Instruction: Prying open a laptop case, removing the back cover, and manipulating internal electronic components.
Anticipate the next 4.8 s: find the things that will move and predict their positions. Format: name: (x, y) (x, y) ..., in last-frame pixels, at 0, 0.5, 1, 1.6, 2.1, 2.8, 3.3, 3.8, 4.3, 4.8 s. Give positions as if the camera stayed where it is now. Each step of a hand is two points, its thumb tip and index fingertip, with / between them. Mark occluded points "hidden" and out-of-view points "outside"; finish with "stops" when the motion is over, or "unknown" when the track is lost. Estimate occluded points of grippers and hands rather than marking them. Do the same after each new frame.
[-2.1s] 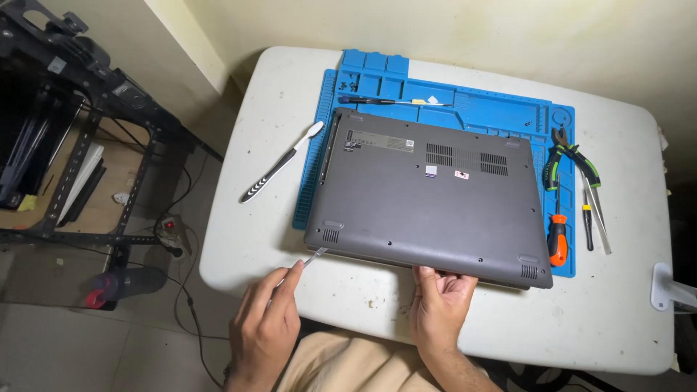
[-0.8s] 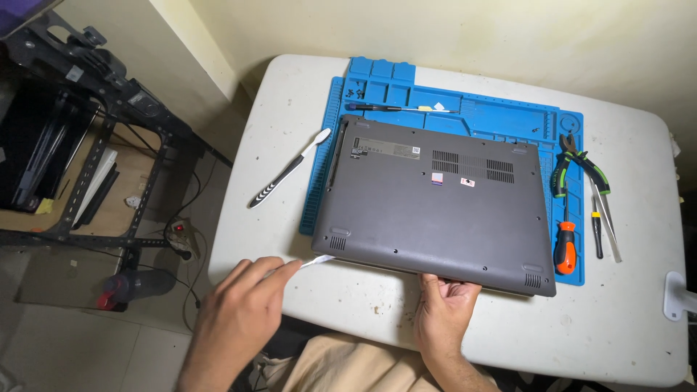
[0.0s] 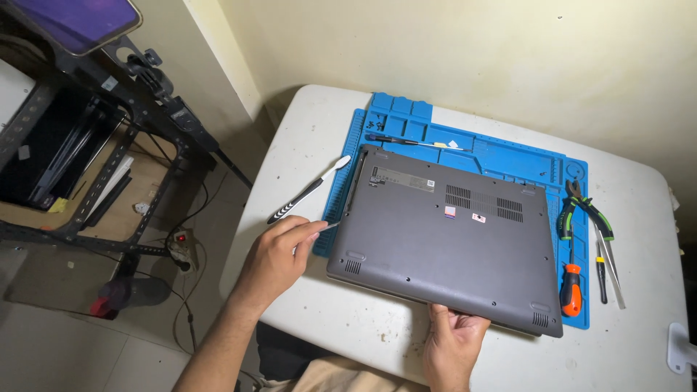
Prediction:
metal pry tool: (316, 230) (316, 225) (324, 207) (325, 209) (321, 204) (324, 202) (336, 188) (338, 187) (340, 185) (346, 174)
left hand: (312, 234)/(326, 225) (305, 229)/(320, 221) (311, 213)/(325, 206) (301, 212)/(324, 205) (301, 210)/(316, 203) (305, 208)/(320, 200) (318, 197)/(333, 188) (323, 195)/(336, 187) (321, 201)/(337, 187) (321, 185)/(336, 190)
right hand: (438, 299)/(461, 301) (438, 298)/(464, 299) (438, 297)/(461, 302) (447, 304)/(476, 291) (444, 304)/(477, 289) (441, 302)/(469, 290) (441, 303)/(478, 289) (442, 304)/(488, 288) stops

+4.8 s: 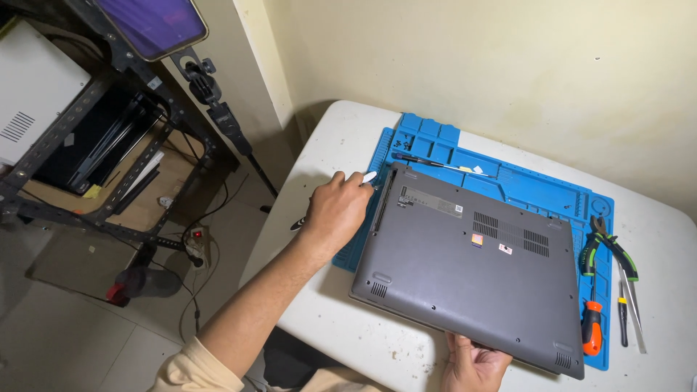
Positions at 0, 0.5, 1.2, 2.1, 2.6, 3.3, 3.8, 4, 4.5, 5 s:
gray laptop back cover: (472, 264) (469, 261) (484, 264) (620, 215) (453, 287) (438, 317) (449, 320) (447, 317) (441, 315) (451, 313)
metal pry tool: (374, 188) (363, 204) (413, 209) (558, 176) (354, 213) (338, 272) (346, 262) (349, 257) (353, 248) (438, 205)
laptop body: hidden hidden (466, 318) (467, 243) stops
left hand: (348, 196)/(361, 202) (361, 214)/(346, 228) (392, 229)/(370, 235) (458, 161)/(442, 174) (334, 255)/(318, 242) (340, 311)/(323, 303) (357, 304)/(334, 289) (365, 297)/(333, 288) (360, 288)/(331, 273) (386, 220)/(392, 214)
right hand: (460, 327)/(504, 315) (461, 330)/(489, 320) (466, 337)/(469, 326) (503, 348)/(465, 352) (561, 364)/(525, 345) (536, 384)/(554, 367) (546, 380)/(572, 354) (549, 373)/(561, 355) (537, 377)/(551, 358) (556, 362)/(577, 341)

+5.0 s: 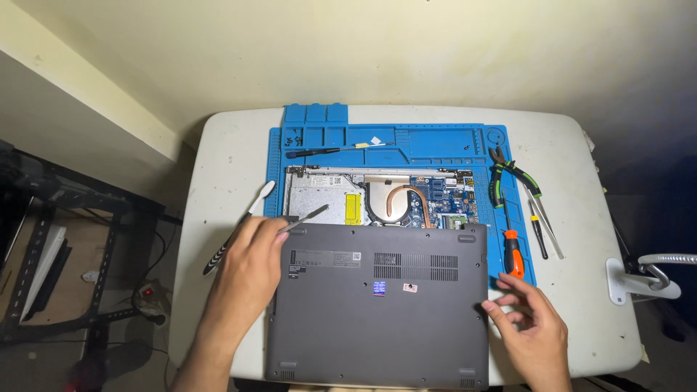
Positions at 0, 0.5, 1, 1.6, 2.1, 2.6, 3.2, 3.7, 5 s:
metal pry tool: (296, 223) (343, 172) (371, 160) (359, 162) stops
precision screwdriver with yellow tape: (339, 149) (339, 149) (339, 149) (357, 140) (331, 218) (255, 269) (352, 259) (414, 274) (446, 244)
left hand: (283, 238)/(287, 228) (323, 175)/(336, 170) (345, 165)/(364, 153) (328, 148)/(348, 140) (296, 228)/(308, 217) (249, 275)/(253, 265) (313, 270)/(330, 252) (351, 282)/(371, 273) (363, 256)/(378, 239)
right hand: (489, 303)/(502, 276) (509, 280)/(521, 269) (502, 278)/(514, 269) (500, 279)/(509, 270) (493, 162)/(488, 157) (476, 148)/(465, 149) (453, 201)/(451, 200) (446, 261)/(442, 261) (480, 217)/(474, 219)

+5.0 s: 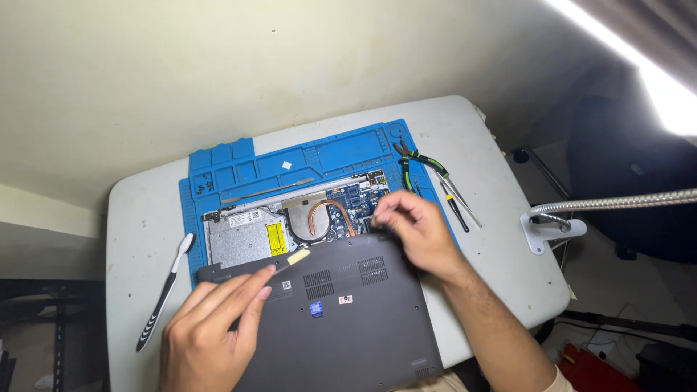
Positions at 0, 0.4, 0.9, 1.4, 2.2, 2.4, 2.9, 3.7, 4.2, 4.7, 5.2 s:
precision screwdriver with yellow tape: (277, 270) (308, 182) (347, 161) (351, 158) hidden hidden hidden hidden hidden hidden hidden
left hand: (264, 287)/(271, 267) (271, 192)/(299, 176) (344, 159)/(347, 163) (355, 160)/(351, 162) (385, 142)/(379, 149) (376, 160)/(362, 151) (375, 142)/(364, 145) (393, 132)/(386, 141) (397, 135)/(391, 143) (398, 135)/(390, 145) (392, 139)/(383, 146)
right hand: (381, 213)/(376, 217) (404, 185)/(400, 186) (400, 187)/(400, 191) (391, 191)/(392, 194) (390, 192)/(391, 193) (391, 188)/(392, 187) (400, 181)/(398, 179) stops

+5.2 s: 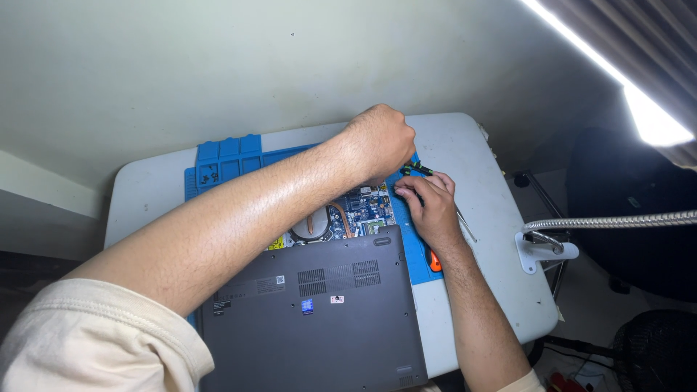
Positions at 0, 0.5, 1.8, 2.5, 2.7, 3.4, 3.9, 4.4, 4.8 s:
precision screwdriver with yellow tape: hidden hidden (347, 203) (346, 204) (344, 199) (351, 150) (362, 151) (369, 154) (378, 157)
left hand: (395, 148)/(385, 153) (389, 155)/(381, 160) (333, 207)/(332, 200) (332, 208)/(335, 200) (330, 205)/(334, 197) (353, 147)/(347, 148) (359, 149)/(356, 144) (366, 142)/(364, 142) (395, 140)/(394, 144)
right hand: (399, 188)/(398, 184) (401, 187)/(403, 186) (412, 185)/(411, 184) (405, 192)/(406, 191) (403, 192)/(418, 166) (395, 198)/(388, 178) stops

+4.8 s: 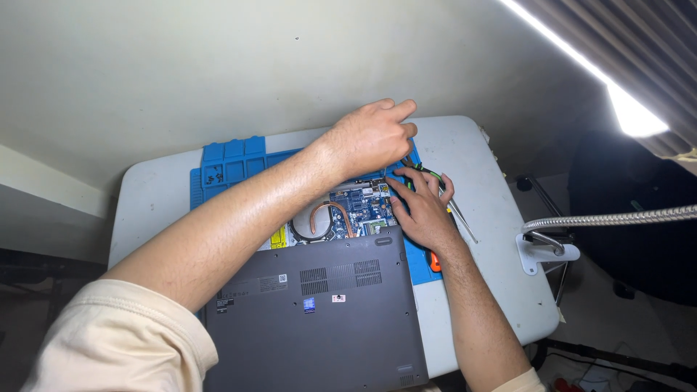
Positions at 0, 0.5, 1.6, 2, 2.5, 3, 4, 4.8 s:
left hand: (397, 141)/(397, 146) (413, 132)/(401, 138) (397, 132)/(387, 134) (397, 129)/(387, 133) (399, 128)/(388, 134) (402, 125)/(395, 134) (414, 124)/(407, 131) (408, 124)/(402, 132)

